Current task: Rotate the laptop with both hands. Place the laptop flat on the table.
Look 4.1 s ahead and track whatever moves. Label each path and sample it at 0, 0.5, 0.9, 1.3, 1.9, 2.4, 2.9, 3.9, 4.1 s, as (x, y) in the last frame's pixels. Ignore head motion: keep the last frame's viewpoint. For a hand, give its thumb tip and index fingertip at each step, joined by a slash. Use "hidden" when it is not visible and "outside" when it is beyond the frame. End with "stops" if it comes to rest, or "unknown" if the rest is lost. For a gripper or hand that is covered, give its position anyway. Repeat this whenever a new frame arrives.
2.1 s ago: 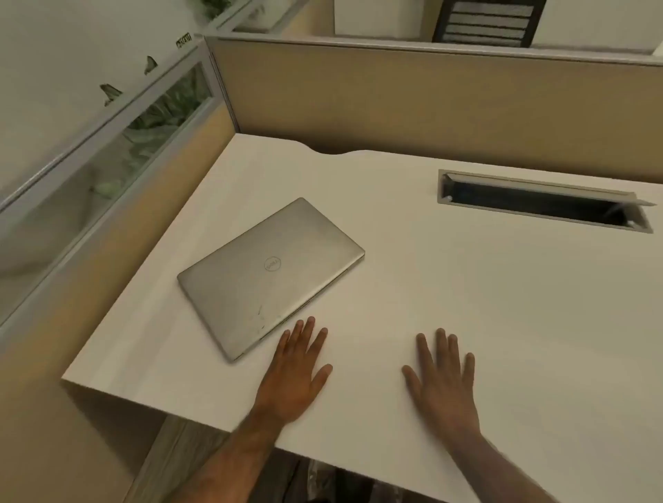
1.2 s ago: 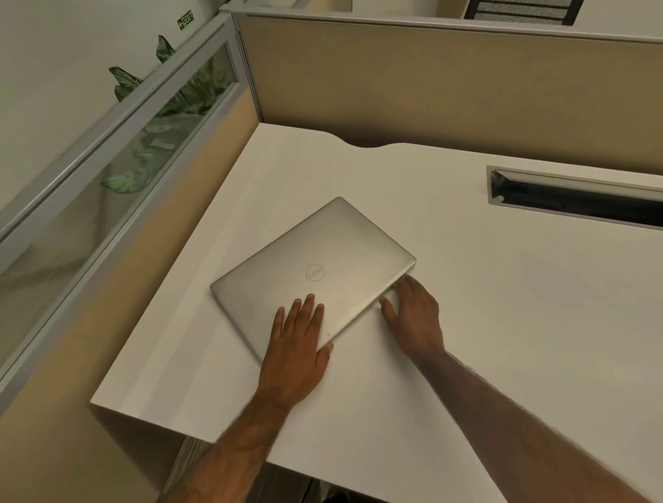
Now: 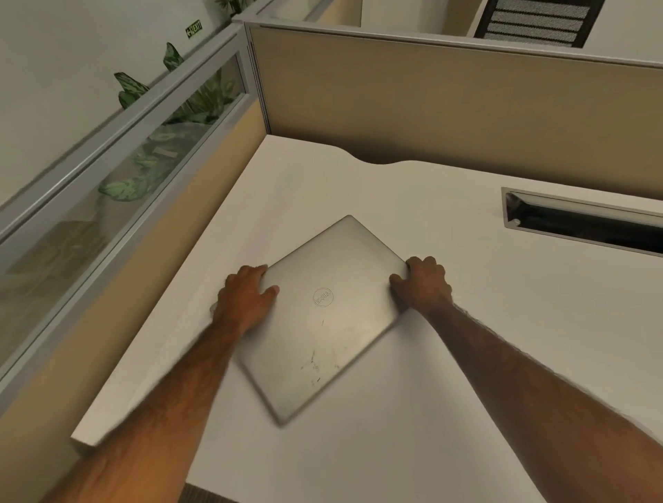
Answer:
silver Dell laptop: (320, 306) (320, 307) (320, 308) (319, 309) (331, 318) (380, 326) (447, 352) (566, 353) (569, 356)
left hand: (276, 287)/(263, 269) (289, 271)/(292, 249) (302, 258)/(291, 255) (303, 258)/(290, 255) (312, 264)/(297, 271) (347, 284)/(336, 296) (400, 299)/(398, 308) (513, 335)/(509, 332) (491, 318)/(485, 316)
right hand: (395, 277)/(407, 274) (392, 273)/(401, 263) (379, 320)/(405, 322) (361, 326)/(365, 332) (381, 321)/(393, 334) (439, 304)/(441, 315) (509, 327)/(511, 349) outside/(655, 398) outside

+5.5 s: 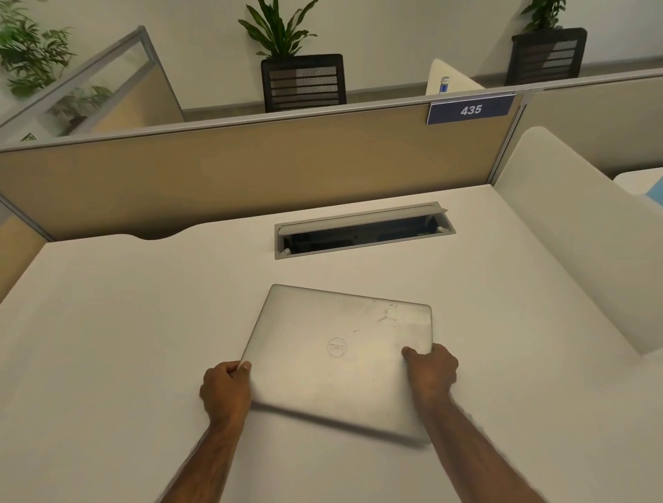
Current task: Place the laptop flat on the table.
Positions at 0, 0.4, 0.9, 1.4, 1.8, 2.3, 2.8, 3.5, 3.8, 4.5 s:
silver Dell laptop: (339, 356) (337, 356) (340, 355) (337, 352) (334, 343) (350, 343) stops
left hand: (244, 363)/(243, 367) (243, 364)/(242, 370) (264, 338)/(256, 335) (265, 333)/(253, 328) (259, 343)/(244, 339) (276, 344)/(260, 341) (277, 347)/(260, 342) (279, 350)/(258, 345) (279, 350)/(258, 345) (279, 360)/(259, 348)
right hand: (407, 348)/(422, 354) (409, 351)/(427, 356) (410, 362)/(432, 368) (404, 349)/(422, 343) (397, 330)/(410, 323) (413, 328)/(425, 324) (413, 328)/(424, 326) (413, 327)/(423, 322) (413, 328)/(424, 323) (416, 335)/(431, 326)

